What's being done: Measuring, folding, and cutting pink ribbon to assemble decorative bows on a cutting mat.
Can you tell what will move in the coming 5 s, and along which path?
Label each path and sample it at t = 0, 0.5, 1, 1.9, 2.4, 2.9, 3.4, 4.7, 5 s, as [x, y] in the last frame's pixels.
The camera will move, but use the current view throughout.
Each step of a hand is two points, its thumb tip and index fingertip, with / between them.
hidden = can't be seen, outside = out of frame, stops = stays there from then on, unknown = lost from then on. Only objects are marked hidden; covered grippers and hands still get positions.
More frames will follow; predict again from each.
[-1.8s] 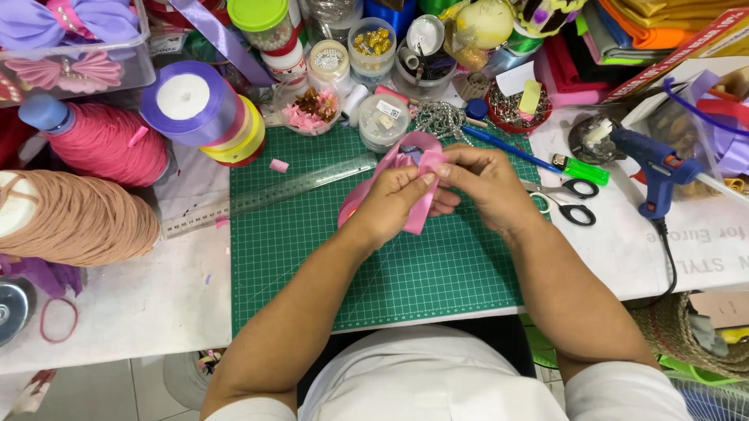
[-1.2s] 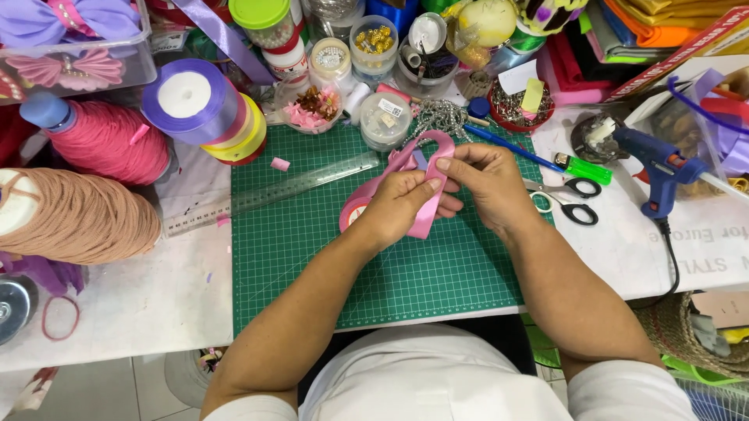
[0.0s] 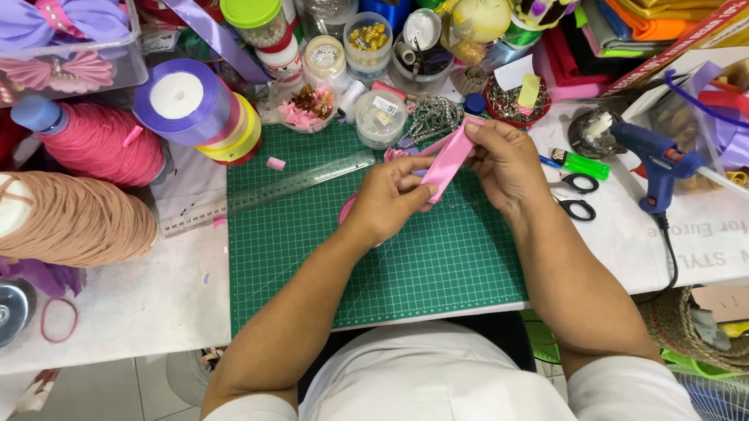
pink satin ribbon: [448, 161] [452, 153] [454, 147] [451, 144] [452, 145] [457, 153] [457, 157] [433, 171] [429, 172]
left hand: [439, 191]/[441, 161] [430, 180]/[420, 142] [428, 174]/[420, 161] [434, 168]/[422, 171] [431, 168]/[420, 163] [441, 189]/[431, 157] [440, 198]/[442, 188] [432, 169]/[425, 161] [428, 167]/[425, 161]
right hand: [465, 126]/[466, 129] [472, 118]/[473, 123] [479, 115]/[480, 118] [480, 114]/[479, 118] [484, 114]/[482, 120] [477, 112]/[476, 119] [471, 115]/[473, 120] [427, 163]/[441, 173] [425, 164]/[434, 169]

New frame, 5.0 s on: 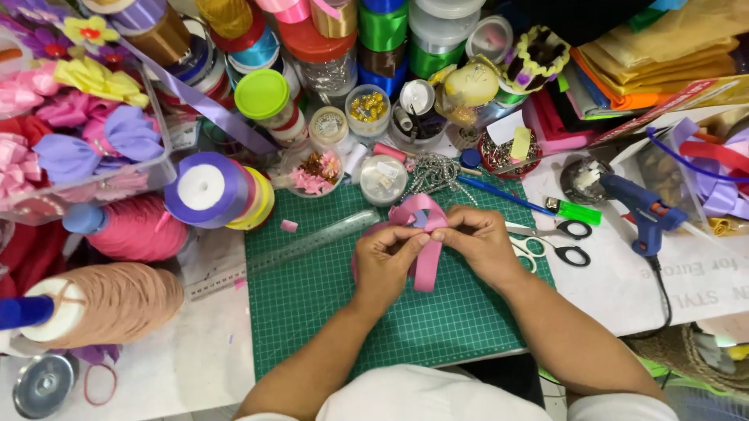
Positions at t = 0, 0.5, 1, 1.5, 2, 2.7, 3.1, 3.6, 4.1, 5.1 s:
pink satin ribbon: [431, 240] [420, 228] [427, 234] [429, 267] [452, 249] [515, 267] [540, 225] [567, 237] [444, 256] [443, 240]
pink ribbon spool: [356, 264] [356, 264] [356, 264] [356, 264] [362, 258] [359, 278] [317, 248] [273, 343] stops
left hand: [429, 235]/[426, 229] [420, 230]/[417, 226] [426, 232]/[426, 228] [390, 270]/[356, 247] [364, 282]/[361, 226] [400, 299]/[370, 235] [326, 278]/[374, 235] [521, 275]/[515, 208] [390, 227]/[395, 206] [438, 206]/[432, 196]
right hand: [427, 233]/[436, 238] [434, 228]/[434, 213] [425, 225]/[428, 215] [446, 256]/[444, 256] [526, 250]/[533, 254] [631, 252]/[628, 254] [684, 224]/[684, 216] [629, 176]/[644, 184] [473, 208]/[469, 206] [442, 187]/[446, 184]

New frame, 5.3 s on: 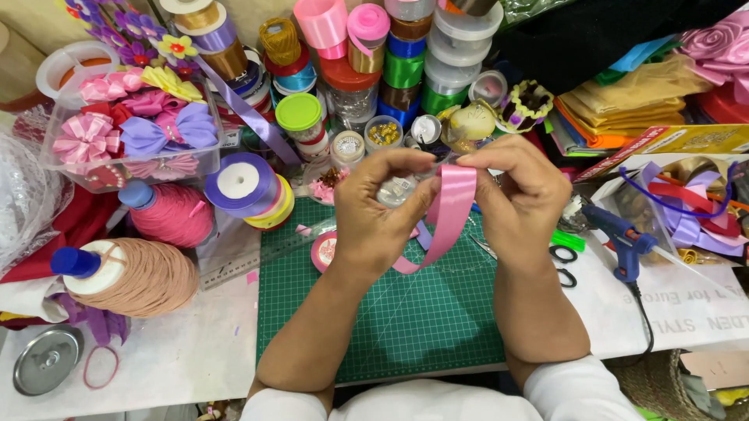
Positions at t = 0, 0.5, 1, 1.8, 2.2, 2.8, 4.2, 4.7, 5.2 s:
pink satin ribbon: [453, 208] [431, 193] [431, 185] [462, 182] [444, 225] [414, 173] [417, 170] [463, 230] [528, 181]
left hand: [440, 177]/[433, 156] [420, 178]/[395, 113] [428, 181]/[378, 102] [423, 170]/[389, 109] [402, 147]/[441, 176] [414, 156]/[409, 136] [367, 133]/[374, 125] [267, 171]/[262, 163] [486, 237]/[492, 228]
right hand: [460, 159]/[462, 161] [433, 194]/[437, 195] [434, 191]/[435, 186] [445, 171]/[447, 156] [448, 203]/[445, 187] [437, 158]/[438, 145] [523, 122]/[520, 119] [634, 135]/[634, 130] [575, 133]/[586, 130]

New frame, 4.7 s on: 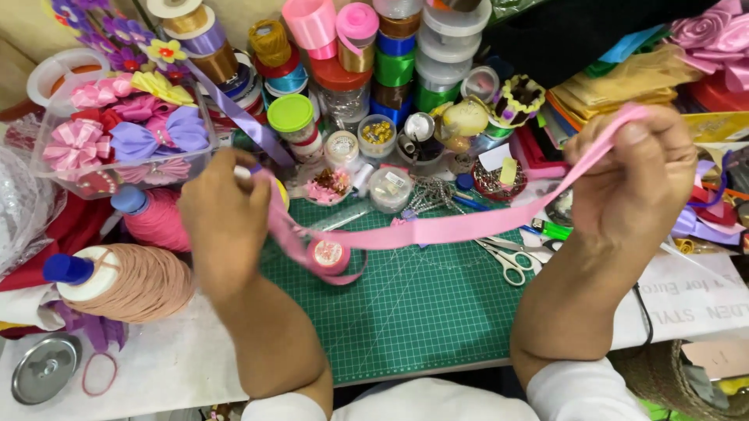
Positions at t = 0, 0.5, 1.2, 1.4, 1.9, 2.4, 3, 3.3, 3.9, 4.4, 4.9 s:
pink satin ribbon: [456, 228] [521, 177] [402, 252] [413, 270] [402, 286] [415, 301] [421, 309] [420, 308] [421, 306] [420, 306] [435, 297]
black-handled scissors: [532, 250] [532, 250] [532, 250] [540, 259] [548, 283] [473, 379] [451, 353] [451, 352] [452, 353] [452, 353] [478, 341]
left hand: [259, 174]/[254, 166] [481, 234]/[486, 225] [398, 249]/[410, 231] [409, 271]/[424, 255] [395, 282]/[422, 275] [422, 305]/[435, 295] [428, 317]/[443, 304] [427, 316]/[441, 303] [428, 316]/[443, 303] [428, 316]/[440, 304] [431, 308]/[444, 276]
right hand: [625, 126]/[625, 122] [566, 127]/[577, 123] [571, 276]/[564, 262] [561, 274]/[557, 252] [571, 309]/[585, 297] [488, 417]/[476, 406] [462, 389]/[457, 385] [464, 386]/[457, 383] [464, 387]/[458, 383] [459, 386]/[459, 383] [484, 372]/[482, 370]

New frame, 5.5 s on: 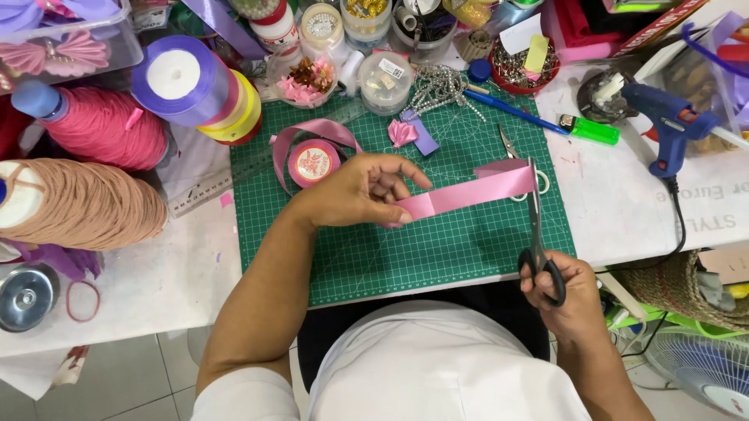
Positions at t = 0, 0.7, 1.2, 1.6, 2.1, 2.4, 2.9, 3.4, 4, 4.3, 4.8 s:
pink satin ribbon: [445, 199] [423, 185] [432, 204] [431, 204] [432, 203] [430, 204] [433, 197] [446, 183] [417, 187] [425, 193] [423, 193]
black-handled scissors: [537, 240] [474, 274] [469, 255] [467, 251] [467, 252] [466, 253] [491, 241] [521, 227] [459, 259] [452, 247] [453, 248]
left hand: [409, 224]/[430, 190] [414, 207]/[427, 185] [422, 219]/[437, 201] [422, 218]/[437, 202] [426, 219]/[442, 202] [426, 220]/[442, 201] [418, 197]/[441, 165] [407, 198]/[424, 158] [419, 189]/[430, 147] [428, 193]/[434, 140] [425, 193]/[431, 134]
right hand: [533, 273]/[526, 272] [489, 308]/[469, 294] [470, 288]/[463, 281] [470, 284]/[464, 277] [465, 284]/[466, 283] [464, 283]/[469, 283] [489, 270]/[489, 269] [513, 256]/[511, 261] [463, 293]/[457, 289] [457, 280]/[453, 277] [451, 279]/[455, 279]

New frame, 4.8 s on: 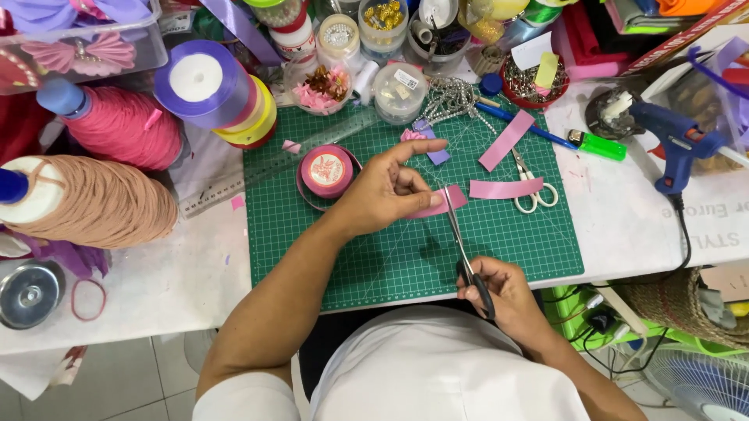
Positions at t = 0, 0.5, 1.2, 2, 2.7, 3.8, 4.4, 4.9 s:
pink satin ribbon: [435, 202] [437, 202] [430, 203] [405, 150] [378, 151] [414, 192] [410, 164] [401, 181]
black-handled scissors: [465, 257] [466, 259] [463, 260] [595, 203] [601, 206] stops
short pink ribbon strip: hidden hidden hidden [428, 188] [422, 190] [427, 187] [445, 182] [440, 230]
left hand: [437, 202]/[444, 145] [438, 202]/[445, 142] [435, 201]/[444, 141] [401, 147]/[408, 124] [373, 126]/[382, 97] [421, 166]/[444, 124] [430, 185]/[441, 189] [432, 225]/[442, 230]
right hand: [460, 289]/[462, 288] [458, 288]/[461, 289] [458, 289]/[464, 295] [598, 233]/[607, 228] [450, 198]/[453, 200] [436, 178]/[429, 173] [453, 188]/[457, 191] [462, 256]/[460, 261]

